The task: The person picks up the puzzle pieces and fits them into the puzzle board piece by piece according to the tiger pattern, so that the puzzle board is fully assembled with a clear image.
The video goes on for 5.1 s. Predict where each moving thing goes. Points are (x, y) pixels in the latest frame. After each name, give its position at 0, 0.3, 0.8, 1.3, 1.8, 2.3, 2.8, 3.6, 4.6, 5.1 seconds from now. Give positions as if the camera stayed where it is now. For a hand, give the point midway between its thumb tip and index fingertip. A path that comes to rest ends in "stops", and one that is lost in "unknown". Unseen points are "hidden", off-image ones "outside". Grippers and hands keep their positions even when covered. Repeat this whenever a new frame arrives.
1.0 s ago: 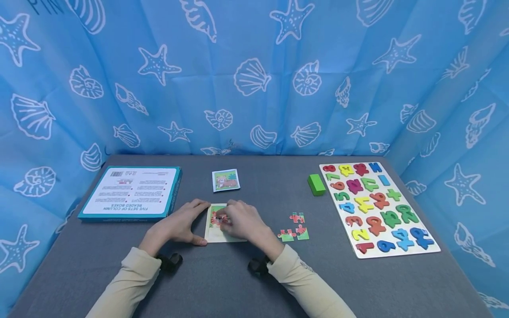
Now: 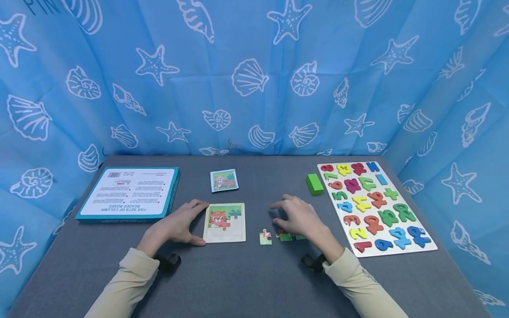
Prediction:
orange and teal jigsaw piece: (295, 218) (294, 218) (294, 217) (294, 216) (287, 212) (272, 212) (254, 215) (236, 218) stops
right hand: (277, 216) (291, 217) (295, 218) (295, 218) (287, 212) (271, 212) (253, 215) (234, 222) stops

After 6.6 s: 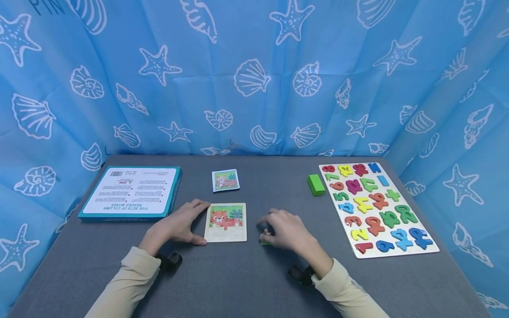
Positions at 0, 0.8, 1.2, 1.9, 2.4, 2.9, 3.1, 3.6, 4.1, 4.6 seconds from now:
light green corner jigsaw piece: (265, 238) (265, 237) (265, 236) (257, 234) (230, 235) (215, 234) stops
right hand: (264, 232) (266, 241) (265, 240) (256, 237) (230, 238) (216, 237) (214, 234) stops

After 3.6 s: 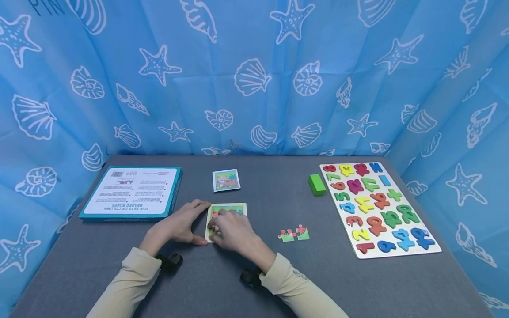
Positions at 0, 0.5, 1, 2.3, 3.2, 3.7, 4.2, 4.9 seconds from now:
orange and green edge jigsaw piece: (286, 235) (286, 235) (286, 235) hidden (286, 235) (286, 234) (281, 233) (262, 232)
right hand: (214, 233) (216, 232) (215, 232) (262, 225) (286, 236) (286, 236) (280, 234) (261, 234)

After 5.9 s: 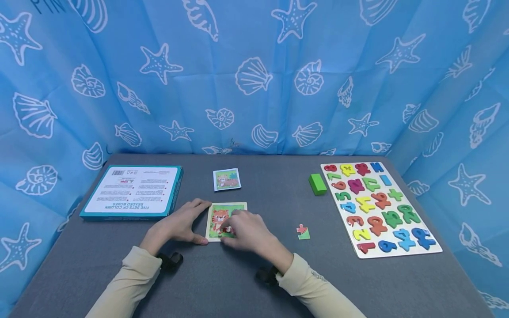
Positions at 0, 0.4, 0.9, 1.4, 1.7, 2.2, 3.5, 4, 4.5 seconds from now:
right hand: (226, 234) (224, 233) (226, 233) (228, 232) (228, 232) (228, 233) (251, 228) (277, 229) (297, 232)

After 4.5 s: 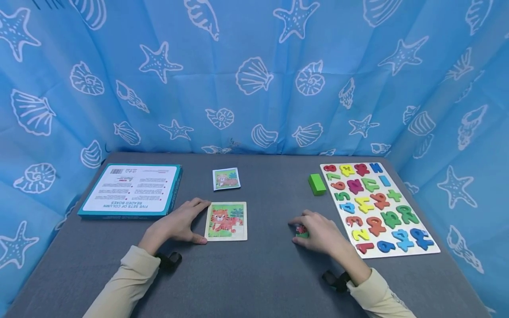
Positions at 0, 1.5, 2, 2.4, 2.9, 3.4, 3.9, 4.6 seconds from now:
orange and green corner jigsaw piece: (301, 231) (296, 230) (287, 229) (268, 228) (241, 229) (237, 230) stops
right hand: (296, 233) (295, 233) (286, 231) (267, 232) (241, 234) stops

